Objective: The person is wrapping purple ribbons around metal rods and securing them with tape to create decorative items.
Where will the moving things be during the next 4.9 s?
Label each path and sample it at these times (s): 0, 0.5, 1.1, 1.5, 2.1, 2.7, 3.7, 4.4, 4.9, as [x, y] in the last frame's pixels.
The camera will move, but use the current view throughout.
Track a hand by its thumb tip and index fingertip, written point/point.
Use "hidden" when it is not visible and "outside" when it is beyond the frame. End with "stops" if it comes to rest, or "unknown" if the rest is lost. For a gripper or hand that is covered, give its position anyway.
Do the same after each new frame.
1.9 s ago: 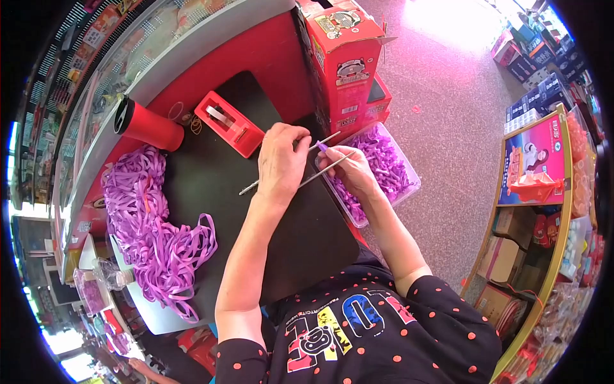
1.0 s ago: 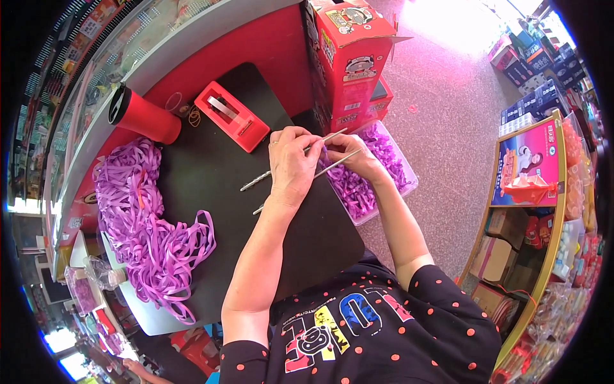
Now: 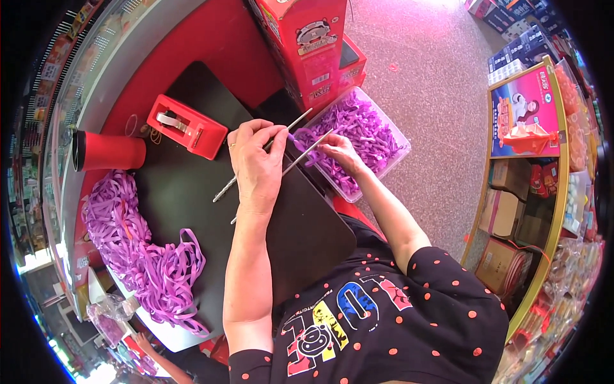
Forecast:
purple ribbon: [301, 146] [301, 147] [298, 154] [308, 158] [318, 163] [339, 187] [323, 132] [261, 98] [302, 129]
right hand: [320, 146]/[318, 144] [322, 161]/[322, 159] [319, 162]/[320, 162] [329, 179]/[329, 176] [353, 200]/[353, 195] [388, 255]/[392, 250] [485, 237]/[391, 88] [235, 26]/[222, 36] [273, 77]/[264, 78]

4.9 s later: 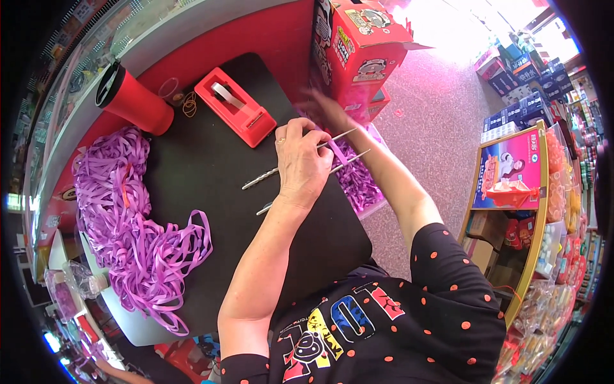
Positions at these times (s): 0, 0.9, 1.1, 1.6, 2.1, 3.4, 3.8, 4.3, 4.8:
purple ribbon: [332, 146] [349, 177] [352, 178] [357, 182] [342, 132] [341, 153] [339, 153] [339, 150] [341, 149]
right hand: [315, 92]/[302, 91] [379, 224]/[379, 205] [380, 234]/[383, 215] [392, 246]/[393, 221] [393, 93]/[357, 76] [362, 156]/[355, 150] [360, 150]/[354, 145] [333, 109]/[327, 100] [250, 95]/[259, 100]

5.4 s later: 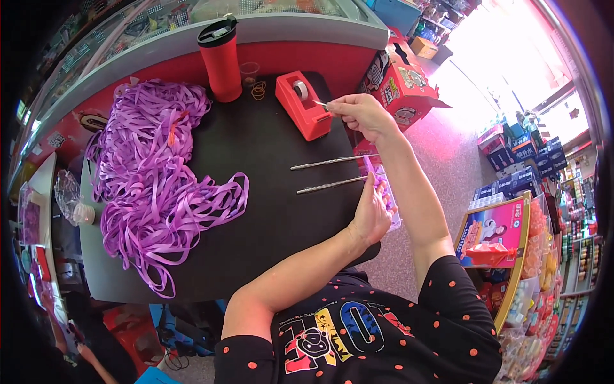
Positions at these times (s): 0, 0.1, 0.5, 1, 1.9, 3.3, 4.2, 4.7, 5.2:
piece of clear tape: [320, 104] [319, 104] [324, 118] [336, 133] [384, 188] [364, 166] [363, 171] stops
right hand: [329, 105]/[328, 108] [331, 109]/[330, 112] [329, 119]/[329, 123] [343, 129]/[345, 131] [394, 189]/[392, 185] [368, 166]/[369, 165] [364, 167]/[350, 165] [366, 171]/[351, 173] [366, 167]/[360, 173]

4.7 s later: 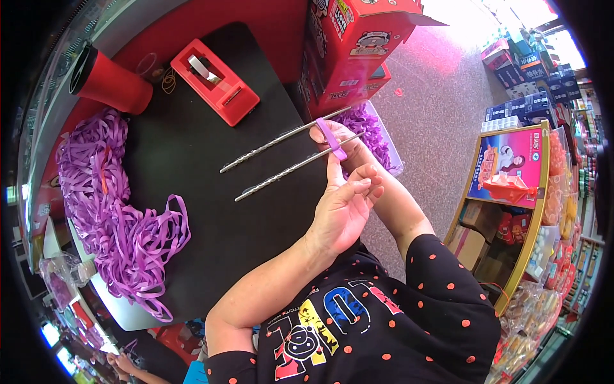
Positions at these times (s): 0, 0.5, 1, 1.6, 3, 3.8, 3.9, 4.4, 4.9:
purple ribbon: [332, 140] [329, 139] [328, 137] [329, 136] [332, 137] [328, 131] [326, 131] [349, 107] hidden
piece of clear tape: [332, 140] [329, 139] [330, 136] [330, 135] [332, 136] [328, 131] [326, 131] [349, 107] hidden
left hand: [365, 182]/[337, 146] [366, 184]/[339, 144] [365, 181]/[340, 139] [362, 181]/[340, 140] [361, 178]/[338, 143] [366, 173]/[337, 139] [367, 173]/[350, 144] [305, 260]/[304, 214] [167, 293]/[159, 283]
right hand: [331, 134]/[312, 138] [329, 129]/[324, 137] [341, 123]/[332, 131] [335, 121]/[330, 127] [324, 139]/[320, 142] [341, 102]/[342, 95] [323, 113]/[320, 102] [348, 107]/[342, 104] [378, 122]/[373, 119]

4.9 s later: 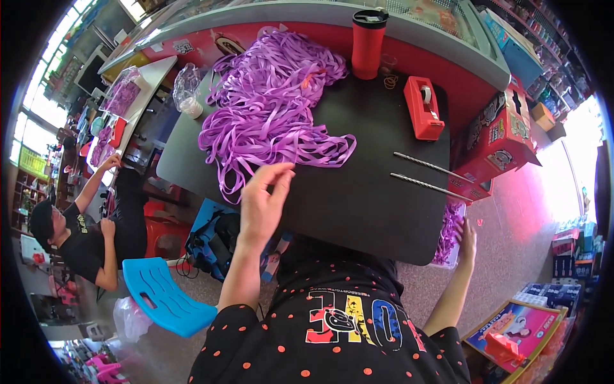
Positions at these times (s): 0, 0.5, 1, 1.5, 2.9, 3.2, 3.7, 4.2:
purple ribbon: hidden hidden [294, 150] [306, 145] [476, 222] [493, 206] [474, 181] [466, 183]
left hand: [287, 175]/[289, 164] [297, 138]/[293, 130] [295, 154]/[294, 148] [305, 142]/[305, 136] [505, 209]/[502, 211] [498, 203]/[494, 203] [496, 181]/[492, 180] [471, 174]/[467, 173]
right hand: [466, 220]/[462, 217] [418, 282]/[415, 279] [462, 263]/[463, 257] [455, 245]/[455, 238] [507, 227]/[512, 218] [497, 225]/[500, 220] [488, 192]/[482, 187] [469, 191]/[460, 189]

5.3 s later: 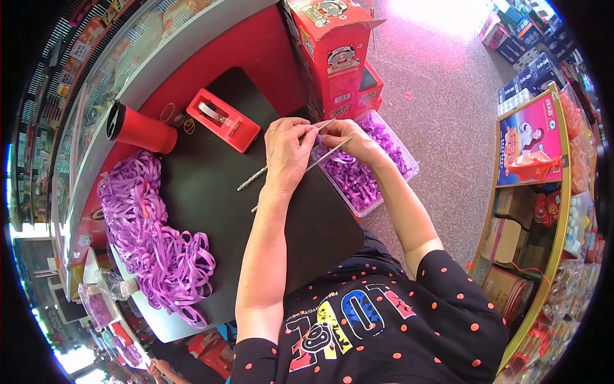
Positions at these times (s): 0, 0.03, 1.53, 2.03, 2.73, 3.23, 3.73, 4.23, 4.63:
purple ribbon: [318, 140] [318, 140] [328, 155] [333, 170] [354, 189] [372, 198] [292, 90] [301, 111] [333, 141]
left hand: [314, 131]/[312, 130] [315, 131]/[312, 130] [314, 133]/[310, 131] [312, 132]/[309, 130] [313, 128]/[310, 125] [313, 127]/[309, 124] [311, 133]/[311, 129] [310, 140]/[310, 130] [308, 142]/[311, 132]
right hand: [321, 137]/[314, 132] [320, 139]/[314, 133] [340, 172]/[341, 167] [356, 212]/[354, 207] [390, 254]/[390, 249] [422, 263]/[428, 259] [287, 9]/[264, 2] [287, 49]/[273, 57] [318, 110]/[305, 111]

